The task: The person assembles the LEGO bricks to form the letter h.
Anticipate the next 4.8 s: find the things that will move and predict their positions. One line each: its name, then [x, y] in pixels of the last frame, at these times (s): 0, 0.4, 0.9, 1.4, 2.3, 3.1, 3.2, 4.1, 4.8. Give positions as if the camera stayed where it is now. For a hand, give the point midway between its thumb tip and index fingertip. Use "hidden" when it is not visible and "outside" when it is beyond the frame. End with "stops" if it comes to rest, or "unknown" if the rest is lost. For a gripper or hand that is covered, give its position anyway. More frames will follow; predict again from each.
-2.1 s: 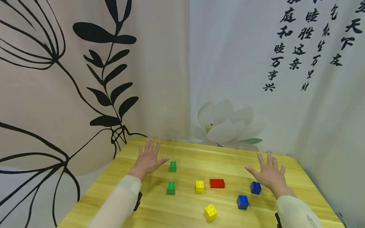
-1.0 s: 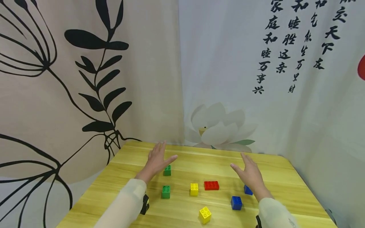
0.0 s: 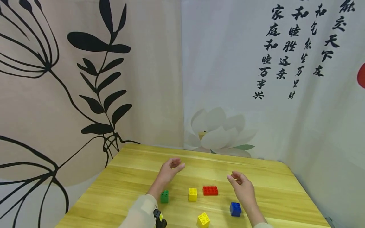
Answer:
yellow square LEGO brick: [204, 220] [204, 220] [204, 220] [204, 220] [204, 220] [203, 218] [203, 216] [203, 209] [203, 207]
left hand: [179, 161] [183, 167] [186, 173] [188, 179] [189, 187] [188, 190] stops
right hand: [226, 173] [215, 180] [209, 192] [204, 201] [201, 214] [200, 213] [200, 212] [200, 207] [200, 205]

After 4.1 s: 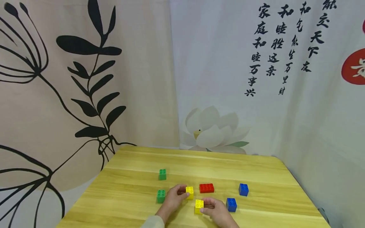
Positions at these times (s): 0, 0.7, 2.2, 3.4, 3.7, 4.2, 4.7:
yellow square LEGO brick: [190, 193] [189, 191] [193, 182] [197, 191] [197, 191] [198, 194] [199, 196]
left hand: [185, 189] [185, 189] [188, 179] [193, 188] [193, 189] [194, 192] [195, 194]

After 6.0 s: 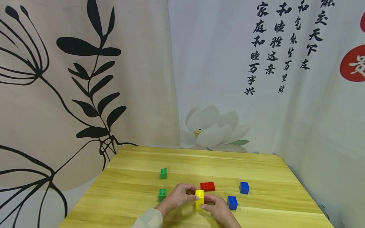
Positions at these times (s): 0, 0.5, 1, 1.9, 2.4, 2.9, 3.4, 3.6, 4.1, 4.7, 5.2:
yellow square LEGO brick: [200, 196] [201, 196] [200, 196] [199, 195] [194, 193] [188, 192] [186, 192] stops
yellow square LEGO brick: [200, 206] [200, 206] [199, 206] [199, 205] [194, 203] [188, 201] [185, 200] stops
left hand: [196, 194] [197, 195] [197, 194] [196, 194] [191, 191] [184, 189] [180, 187] [180, 188] [179, 188] [182, 178] [188, 171]
right hand: [197, 200] [197, 201] [197, 200] [197, 199] [197, 198] [197, 198] [197, 196] [197, 195] [198, 193] [201, 185] [210, 177]

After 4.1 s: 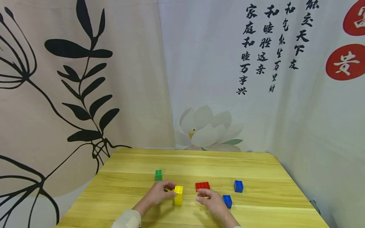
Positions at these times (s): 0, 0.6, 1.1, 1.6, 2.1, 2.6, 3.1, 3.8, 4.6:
left hand: [174, 190] [176, 179] [183, 172] [191, 169] [201, 171] [207, 175] [215, 181] [218, 190] [220, 194]
right hand: [192, 194] [195, 185] [204, 177] [214, 171] [223, 169] [235, 169] [239, 173] [238, 177] [237, 181]

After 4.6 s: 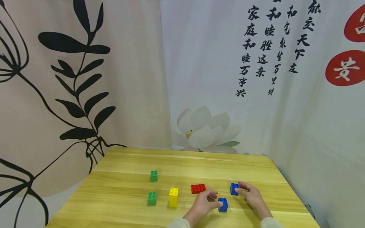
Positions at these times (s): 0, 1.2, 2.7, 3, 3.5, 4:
blue square LEGO brick: [234, 189] [235, 189] [229, 187] [229, 188] [227, 189] [226, 192]
right hand: [233, 184] [233, 186] [227, 184] [226, 185] [225, 186] [223, 190]

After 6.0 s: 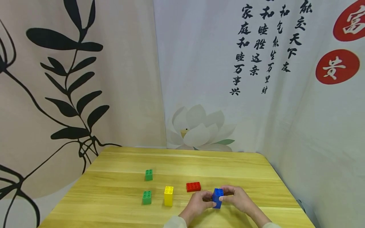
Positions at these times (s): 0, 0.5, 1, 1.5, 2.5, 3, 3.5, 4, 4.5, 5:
left hand: [212, 200] [213, 200] [212, 200] [212, 200] [210, 197] [209, 187] [205, 178] [197, 169] [185, 165] [178, 165]
right hand: [216, 193] [215, 194] [215, 193] [215, 194] [215, 194] [216, 191] [217, 184] [214, 178] [206, 173] [193, 171]

